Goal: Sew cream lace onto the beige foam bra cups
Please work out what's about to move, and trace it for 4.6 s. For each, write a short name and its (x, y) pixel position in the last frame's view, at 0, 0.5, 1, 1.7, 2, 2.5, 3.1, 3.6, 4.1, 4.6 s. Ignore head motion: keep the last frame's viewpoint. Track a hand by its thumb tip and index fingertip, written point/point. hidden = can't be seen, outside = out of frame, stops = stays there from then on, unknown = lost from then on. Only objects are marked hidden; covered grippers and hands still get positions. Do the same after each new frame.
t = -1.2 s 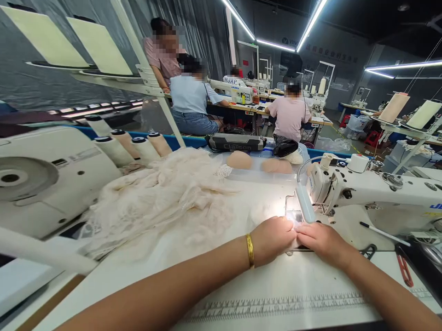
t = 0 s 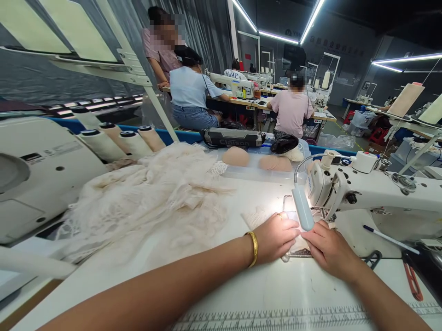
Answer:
cream lace piece: (273, 221) (276, 217) (272, 211) (276, 265) (279, 264) (280, 264) (284, 263) (289, 275) (291, 275) (294, 274)
beige foam bra cup: (296, 230) (297, 231) (289, 215) (284, 265) (289, 266) (291, 267) (294, 269) (298, 251) (299, 245) (299, 242)
left hand: (294, 239)/(296, 239) (297, 231)/(294, 237) (290, 221)/(295, 224) (257, 237)/(262, 244) (269, 244)/(272, 245) (278, 261)/(285, 248) (287, 283)/(295, 267) (271, 260)/(282, 269) (284, 263)/(290, 268) (280, 257)/(286, 264)
right hand: (312, 242)/(302, 242) (313, 236)/(309, 242) (313, 236)/(305, 237) (295, 278)/(307, 247) (306, 281)/(314, 255) (309, 280)/(316, 255) (311, 285)/(319, 243) (314, 237)/(300, 248) (319, 235)/(304, 237) (320, 235)/(307, 239)

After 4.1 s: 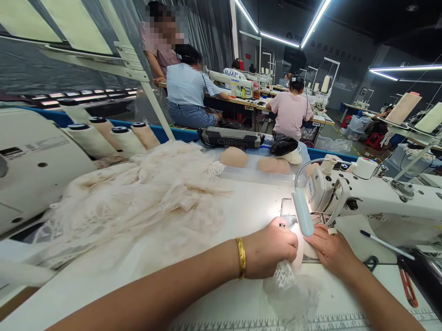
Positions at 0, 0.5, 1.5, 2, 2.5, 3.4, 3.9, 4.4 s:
cream lace piece: (289, 281) (291, 281) (290, 261) (300, 253) (305, 248) (298, 244) (299, 244) (299, 239)
beige foam bra cup: (297, 250) (297, 247) (294, 230) (293, 223) (292, 220) (298, 242) (299, 240) (299, 236)
left hand: (282, 269)/(288, 275) (277, 263)/(283, 270) (278, 240)/(280, 249) (294, 234)/(291, 243) (296, 237)/(294, 244) (301, 245)/(299, 250) (283, 248)/(291, 242) (288, 238)/(285, 247)
right hand: (317, 240)/(302, 242) (318, 240)/(305, 245) (312, 254)/(303, 263) (321, 241)/(310, 245) (320, 234)/(313, 232) (305, 247)/(301, 238) (322, 236)/(305, 228) (319, 237)/(304, 230)

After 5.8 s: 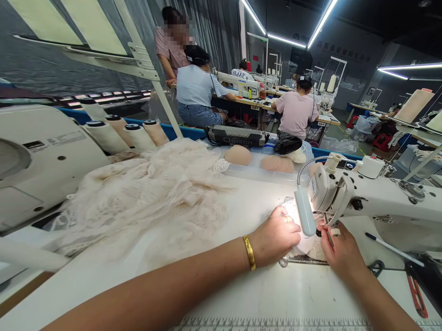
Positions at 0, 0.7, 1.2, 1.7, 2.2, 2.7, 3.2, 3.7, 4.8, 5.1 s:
cream lace piece: (301, 237) (294, 220) (292, 208) stops
beige foam bra cup: (303, 234) (296, 220) (294, 206) stops
cream lace piece: hidden hidden hidden (177, 252) (225, 296) (225, 330) (232, 310) (251, 252) (244, 263) (251, 263)
stack of beige foam cups: (277, 165) (277, 165) (277, 165) (277, 165) (277, 165) (277, 165) (277, 165) (273, 162) (238, 207) (238, 207)
left hand: (290, 238)/(288, 245) (289, 248)/(290, 254) (292, 227)/(295, 232) (236, 296)/(248, 283) (190, 298)/(219, 293) (210, 306)/(210, 304) (241, 263)/(232, 279) (289, 164)/(282, 159) (277, 183)/(278, 176) (293, 165)/(290, 159)
right hand: (326, 232)/(319, 232) (320, 247)/(309, 250) (318, 240)/(309, 241) (317, 246)/(307, 239) (290, 273)/(277, 270) (243, 287)/(234, 281) (262, 268)/(264, 281) (265, 250)/(270, 256) (267, 246)/(271, 255) (269, 246)/(271, 255)

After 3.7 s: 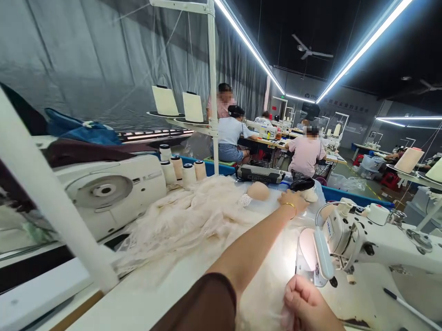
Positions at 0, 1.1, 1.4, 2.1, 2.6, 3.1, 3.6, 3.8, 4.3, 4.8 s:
cream lace piece: (269, 294) (263, 306) (271, 306) (271, 314) outside (284, 313) (295, 279) (295, 281) (296, 281) (299, 278)
stack of beige foam cups: (290, 200) (262, 241) stops
beige foam bra cup: hidden hidden hidden (273, 270) (279, 325) (291, 292) (305, 286) (306, 287) (306, 288) (307, 284)
left hand: (304, 202)/(297, 196) (293, 220)/(294, 213) (307, 203)/(304, 197) (263, 255)/(269, 259) outside/(305, 304) (281, 311)/(275, 312) (298, 293)/(294, 305) (299, 294)/(297, 303) (302, 291)/(298, 299) (310, 289)/(300, 293)
right hand: (285, 291)/(286, 303) (288, 286)/(288, 300) (290, 285)/(289, 301) (292, 286)/(294, 292) outside (312, 307)/(300, 310) (330, 298)/(314, 298) (329, 301)/(315, 304) (326, 300)/(311, 293) (327, 296)/(314, 293)

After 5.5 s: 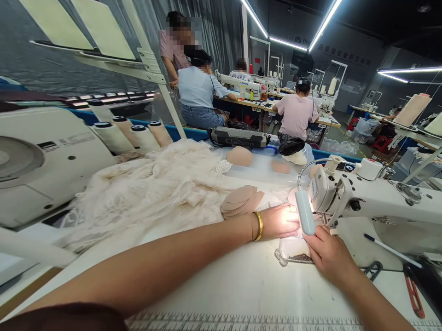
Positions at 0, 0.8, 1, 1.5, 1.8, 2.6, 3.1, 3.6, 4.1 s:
cream lace piece: (290, 234) (291, 232) (283, 212) (271, 273) (272, 283) (281, 267) (292, 295) (302, 289) (303, 285)
beige foam bra cup: (294, 230) (294, 226) (288, 214) (276, 276) (282, 281) (291, 270) (301, 260) (304, 254) (304, 252)
left hand: (297, 233)/(295, 236) (295, 226)/(295, 226) (289, 223)/(293, 227) (272, 267)/(276, 252) (280, 302)/(292, 264) (286, 253)/(294, 247) (274, 276)/(280, 291) (282, 264)/(291, 273) (279, 261)/(291, 269)
right hand: (314, 243)/(305, 244) (314, 242)/(302, 238) (308, 240)/(304, 240) (286, 295)/(285, 270) (300, 267)/(297, 237) (292, 276)/(307, 241) (309, 245)/(304, 256) (317, 243)/(305, 247) (318, 241)/(306, 244)

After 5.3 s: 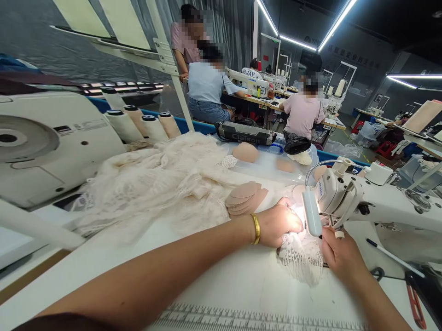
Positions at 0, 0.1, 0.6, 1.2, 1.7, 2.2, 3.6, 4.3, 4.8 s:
cream lace piece: (302, 253) (302, 251) (301, 250) (305, 242) (301, 241) (299, 231) (299, 227) (297, 220) hidden
beige foam bra cup: (300, 222) (300, 222) (300, 222) (306, 240) (302, 236) (301, 228) (300, 224) (298, 219) hidden
left hand: (280, 236)/(292, 241) (280, 236)/(290, 240) (281, 239)/(295, 242) (285, 256)/(287, 246) (284, 234)/(296, 242) (289, 230)/(294, 237) (289, 233)/(296, 236) (299, 249)/(290, 248) unknown
right hand: (327, 238)/(318, 238) (327, 236)/(318, 232) (323, 242)/(313, 237) (331, 243)/(318, 247) (316, 241)/(306, 239) (319, 237)/(309, 233) (324, 236)/(319, 231) (317, 247)/(308, 250) (316, 239)/(308, 239)

